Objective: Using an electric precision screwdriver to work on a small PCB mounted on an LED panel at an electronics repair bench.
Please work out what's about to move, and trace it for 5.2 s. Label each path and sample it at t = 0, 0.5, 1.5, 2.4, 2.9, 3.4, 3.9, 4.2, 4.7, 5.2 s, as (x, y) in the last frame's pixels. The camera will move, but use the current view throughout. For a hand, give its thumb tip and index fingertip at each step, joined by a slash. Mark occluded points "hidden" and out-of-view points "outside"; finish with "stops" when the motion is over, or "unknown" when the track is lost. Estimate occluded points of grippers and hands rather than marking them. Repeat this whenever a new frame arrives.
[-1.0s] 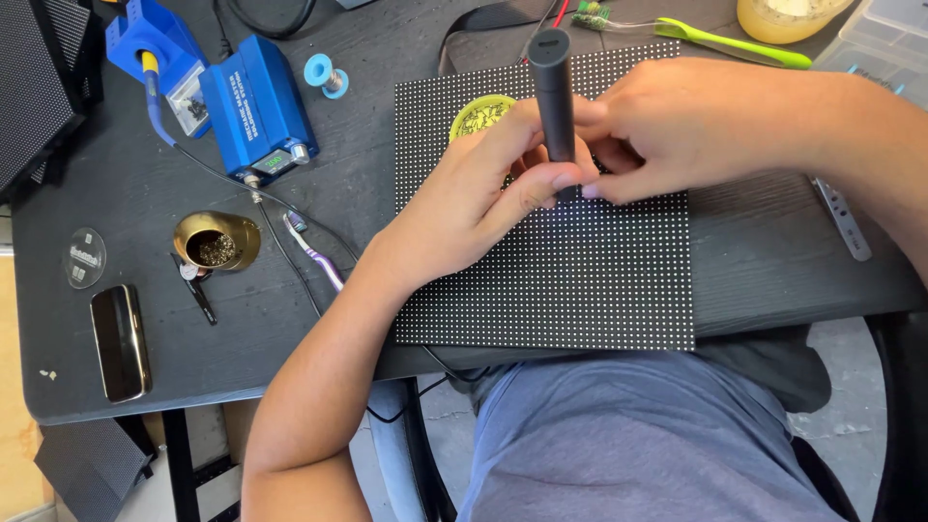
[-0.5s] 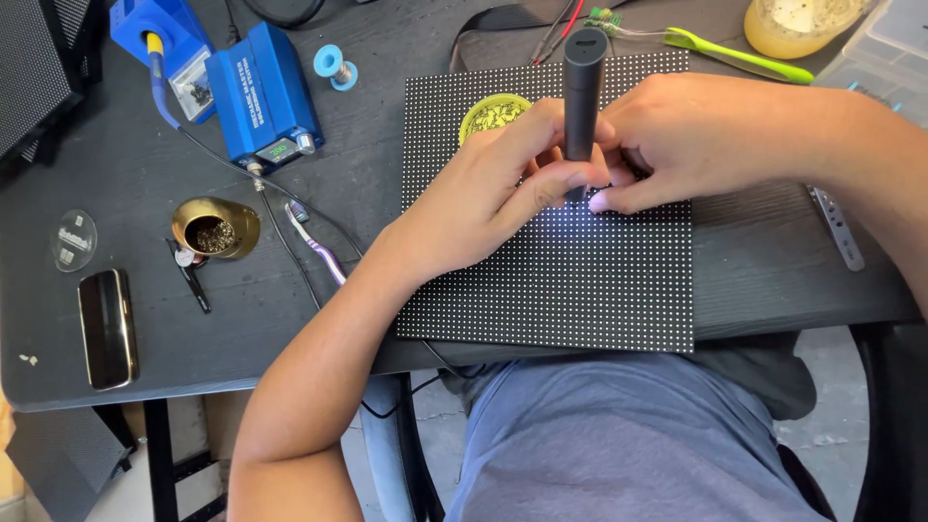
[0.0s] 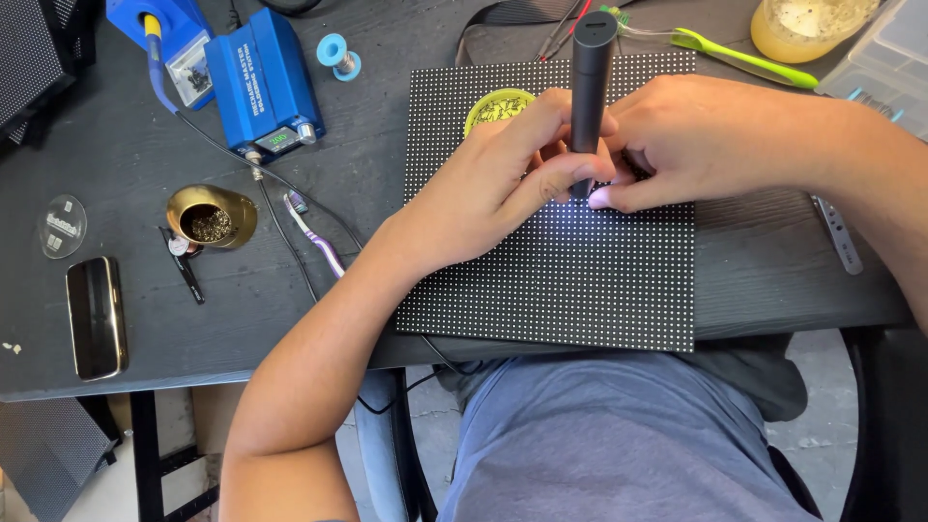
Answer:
black electric precision screwdriver: (587, 99) (589, 100) (588, 103) (586, 105) (562, 92) (457, 70) (457, 78) (530, 91) (571, 125) (586, 141)
left hand: (595, 166)/(608, 160) (596, 166)/(609, 155) (591, 167)/(609, 164) (594, 168)/(607, 158) (582, 157)/(593, 119) (490, 97)/(491, 57) (487, 100)/(488, 60) (562, 146)/(570, 111) (595, 184)/(589, 173) (606, 196)/(595, 185)
right hand: (599, 205)/(638, 183) (596, 207)/(638, 185) (597, 207)/(636, 185) (597, 207)/(629, 182) (592, 214)/(617, 186) (580, 197)/(580, 194) (551, 137)/(575, 137) (561, 143)/(598, 134) (586, 144)/(621, 137) (594, 154)/(621, 139)

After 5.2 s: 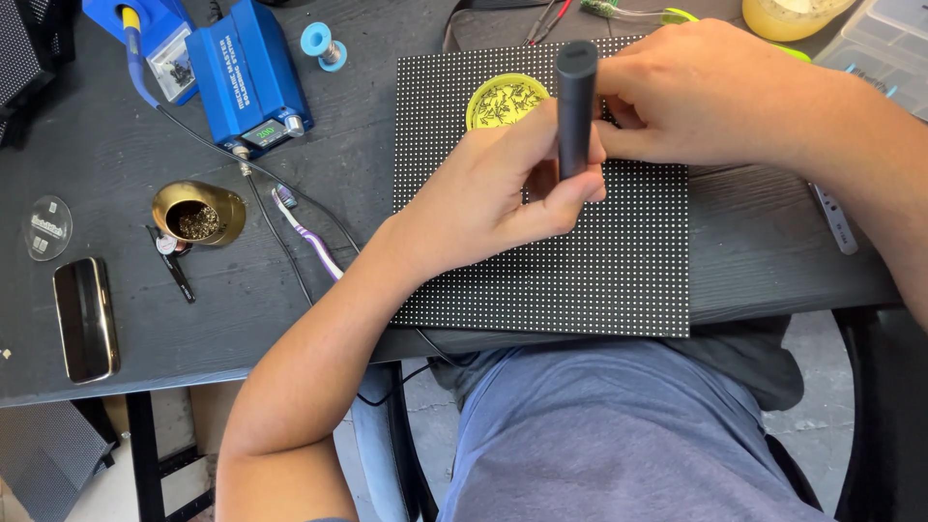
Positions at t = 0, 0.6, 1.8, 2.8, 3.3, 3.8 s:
right hand: (584, 138)/(612, 122) (597, 210)/(604, 204) (597, 222)/(597, 209) (599, 224)/(595, 209) (598, 221)/(594, 204) (584, 228)/(644, 198)

